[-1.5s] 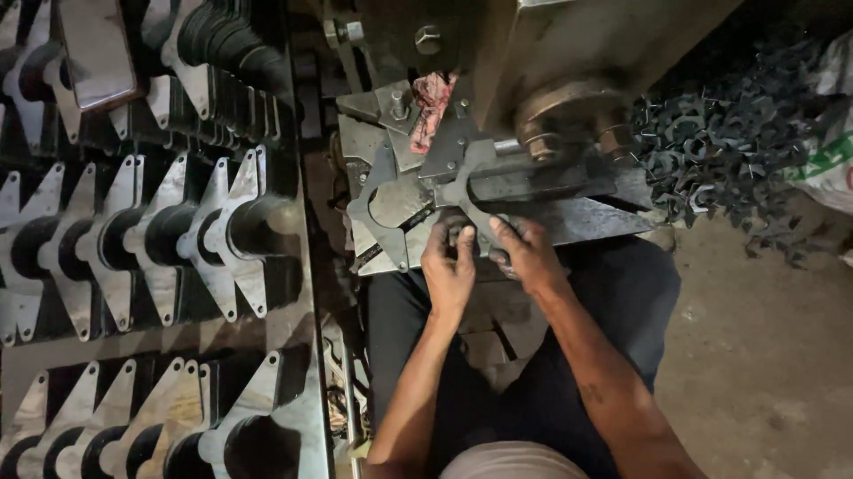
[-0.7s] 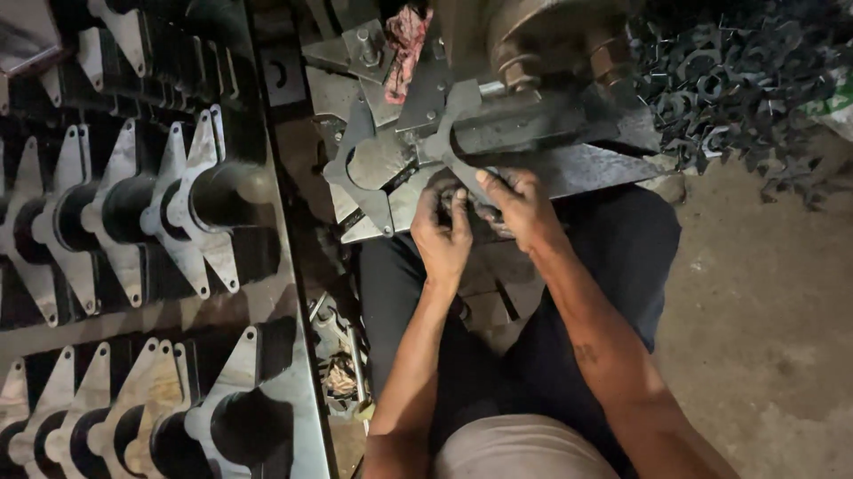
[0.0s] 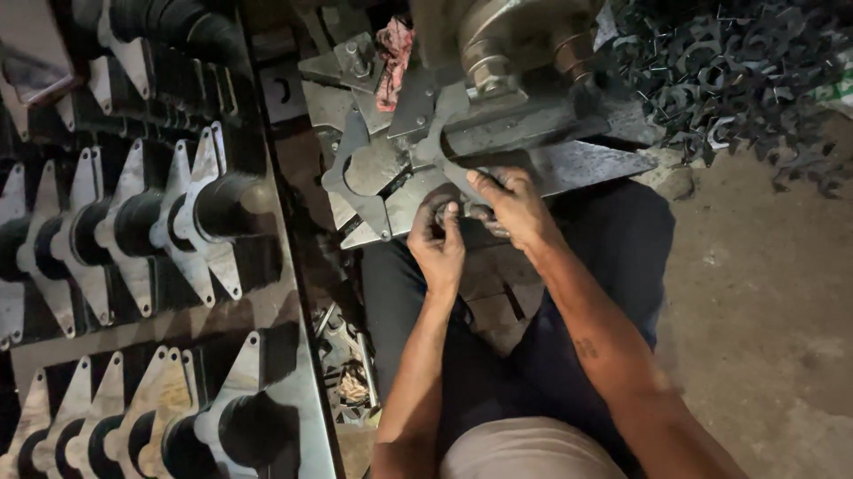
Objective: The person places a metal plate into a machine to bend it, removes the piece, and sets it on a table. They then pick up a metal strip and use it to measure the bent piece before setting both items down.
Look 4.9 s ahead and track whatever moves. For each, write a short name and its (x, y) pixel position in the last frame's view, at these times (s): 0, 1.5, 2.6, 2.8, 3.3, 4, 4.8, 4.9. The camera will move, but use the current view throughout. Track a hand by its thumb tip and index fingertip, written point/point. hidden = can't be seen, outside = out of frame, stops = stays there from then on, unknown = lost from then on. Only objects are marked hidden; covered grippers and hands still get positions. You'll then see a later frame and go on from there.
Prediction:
forked metal plate: (435, 149) (430, 148) (451, 158) (471, 139) (466, 147) (468, 143) (486, 150) (486, 167)
left hand: (451, 203)/(449, 196) (442, 214)/(437, 212) (440, 172)/(440, 180) (454, 169)/(453, 153) (463, 169)/(462, 157) (461, 168)/(462, 156) (458, 172)/(457, 166) (462, 172)/(461, 164)
right hand: (472, 175)/(468, 187) (466, 174)/(464, 184) (507, 196)/(493, 200) (486, 192)/(480, 184) (493, 158)/(480, 138) (485, 156)/(473, 129) (513, 143)/(507, 137) (513, 155)/(511, 143)

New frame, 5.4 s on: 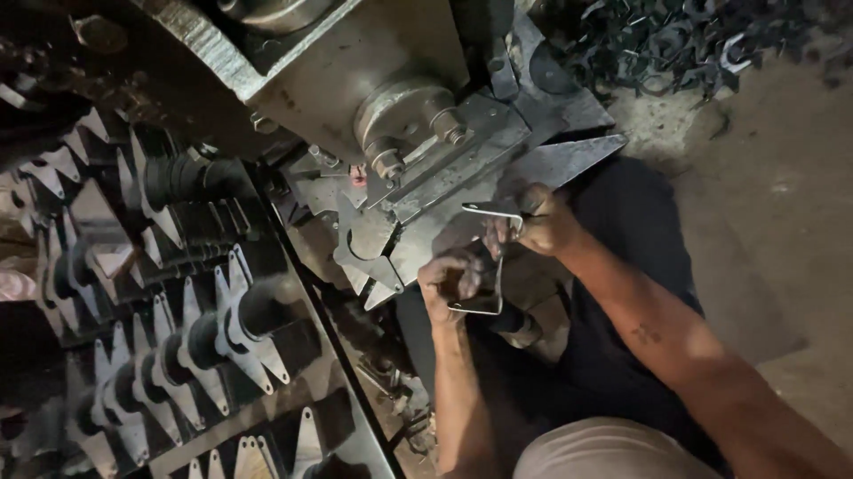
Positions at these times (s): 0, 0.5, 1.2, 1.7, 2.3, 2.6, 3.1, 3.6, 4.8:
forked metal plate: (500, 263) (503, 270) (496, 256) (496, 256) (487, 264) (485, 267) (448, 279) (459, 336) (443, 367)
left hand: (439, 290)/(462, 260) (476, 287)/(480, 289) (463, 294)/(475, 284) (455, 297)/(472, 283) (447, 295)/(465, 284) (418, 286)/(439, 271) (412, 299)/(429, 271) (407, 358)/(427, 322) (440, 360)/(432, 351)
right hand: (506, 236)/(509, 240) (531, 222)/(528, 241) (519, 241)/(510, 230) (512, 239)/(510, 230) (514, 240)/(511, 235) (502, 252)/(498, 245) (481, 285)/(454, 281) (468, 312)/(452, 322) outside

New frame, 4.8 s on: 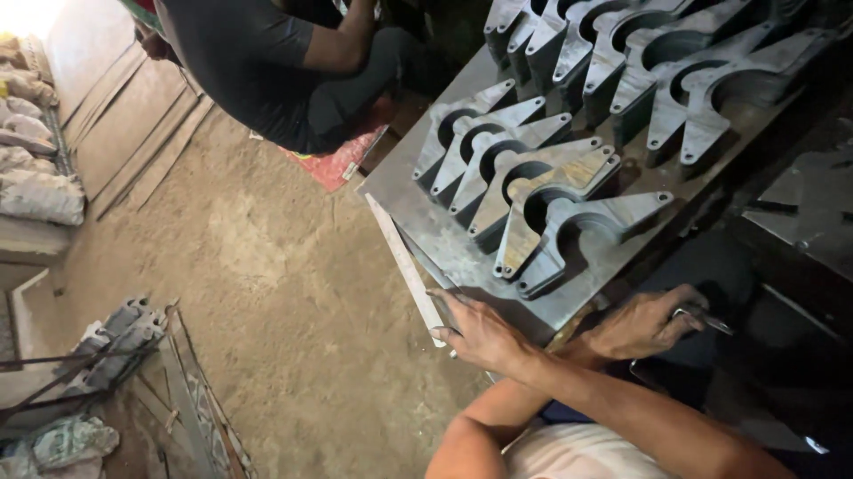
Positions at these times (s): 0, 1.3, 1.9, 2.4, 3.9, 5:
forked metal plate: (686, 323) (664, 342) (682, 260) (661, 212) (663, 181) (670, 186)
steel ruler strip: (407, 270) (410, 344) outside (772, 258) (724, 221) (728, 213)
left hand: (698, 319)/(700, 306) (672, 304)/(688, 308) (644, 219)/(659, 210) (590, 168)/(634, 157) (590, 162)/(611, 164) (587, 160)/(612, 164)
right hand: (434, 330)/(433, 286) (463, 395)/(454, 366) (794, 326)/(767, 302) (767, 310)/(768, 291) (718, 291)/(735, 274) (728, 281)/(747, 271)

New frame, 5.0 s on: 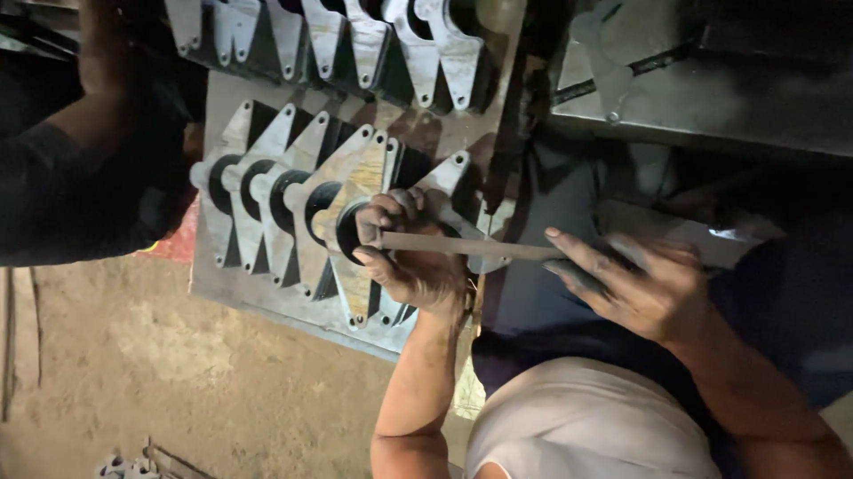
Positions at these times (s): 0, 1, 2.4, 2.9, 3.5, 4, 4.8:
forked metal plate: (456, 224) (453, 219) (445, 219) (444, 215) stops
left hand: (353, 258)/(389, 228) (354, 252)/(390, 219) (358, 256)/(381, 212) stops
right hand: (567, 268)/(577, 254) (560, 271)/(566, 246) (601, 262)/(550, 258) (586, 255)/(546, 253) (599, 251)/(544, 256) (603, 254)/(542, 262) (586, 255)/(540, 258)

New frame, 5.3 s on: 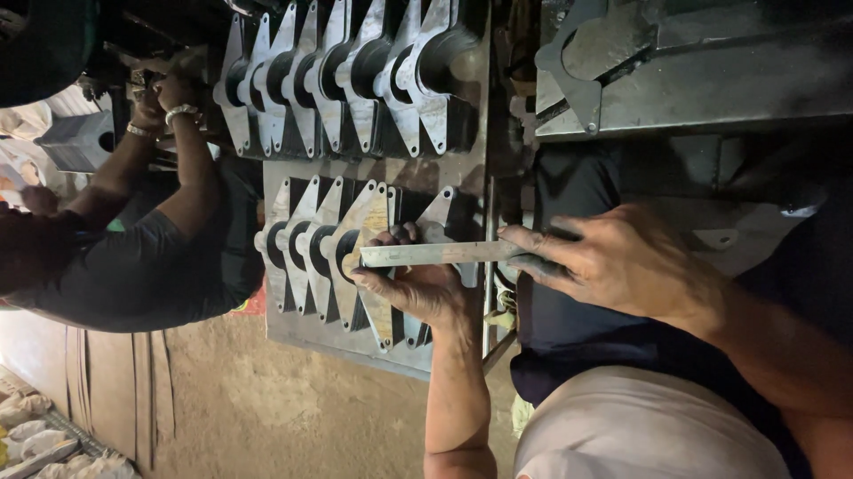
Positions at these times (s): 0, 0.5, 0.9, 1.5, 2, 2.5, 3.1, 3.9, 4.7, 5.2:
forked metal plate: (426, 238) (426, 238) (425, 240) (425, 240) (425, 241) (427, 241) (470, 296) (551, 244) (555, 237) (525, 266)
steel ruler strip: (496, 250) (495, 250) (494, 251) (494, 253) (497, 252) (499, 252) (553, 192) (483, 258) (562, 229) (533, 259)
left hand: (357, 280)/(380, 246) (358, 282)/(381, 246) (358, 281)/(381, 245) (356, 283)/(378, 246) (358, 283)/(377, 249) (359, 284)/(376, 244) (439, 311)/(464, 272) (570, 252)/(574, 209) (543, 219)/(559, 227) (506, 249)/(530, 255)
right hand: (571, 251)/(520, 263) (571, 253)/(523, 268) (563, 260)/(520, 265) (568, 251)/(516, 261) (553, 268)/(516, 245) (561, 261)/(523, 267) (577, 217)/(573, 187) (528, 275)/(506, 255) (591, 245)/(578, 178) (571, 229)/(553, 210)

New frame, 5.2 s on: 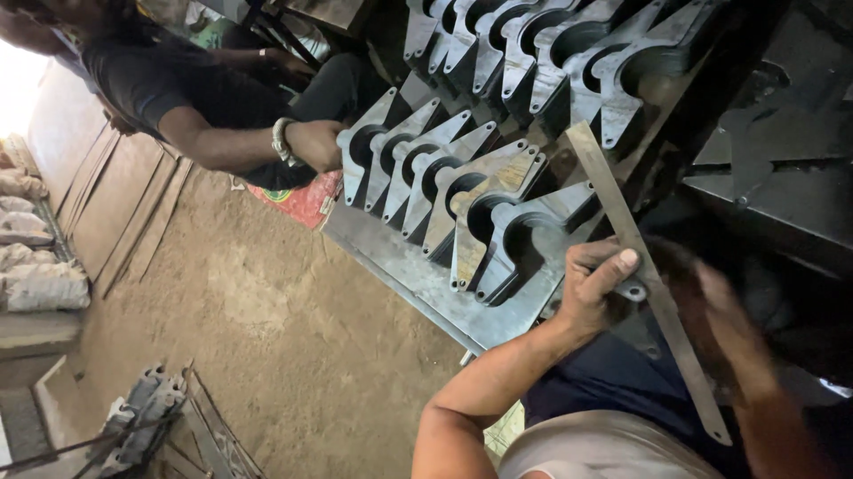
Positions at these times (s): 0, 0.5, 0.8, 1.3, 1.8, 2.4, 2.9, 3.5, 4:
forked metal plate: (637, 282) (608, 277) (598, 285) (642, 268) (667, 278) (633, 237) (611, 259) (611, 264) (620, 265)
steel ruler strip: (649, 279) (613, 285) (610, 293) (624, 267) (651, 272) (632, 251) (768, 264) (727, 275) (733, 283)
left hand: (630, 257)/(645, 275) (590, 266)/(600, 286) (584, 276)/(597, 282) (624, 283)/(623, 283) (650, 290)/(652, 296) (624, 266)/(628, 269) (587, 236)/(571, 194) (582, 231)/(585, 207) (594, 232)/(594, 199)
right hand: (668, 280)/(654, 255) (625, 286)/(615, 265) (630, 295)/(623, 277) (689, 263)/(676, 244) (656, 240)/(653, 213) (648, 269)/(658, 249) (779, 300)/(786, 272) (740, 340)/(746, 263) (748, 339)/(771, 296)

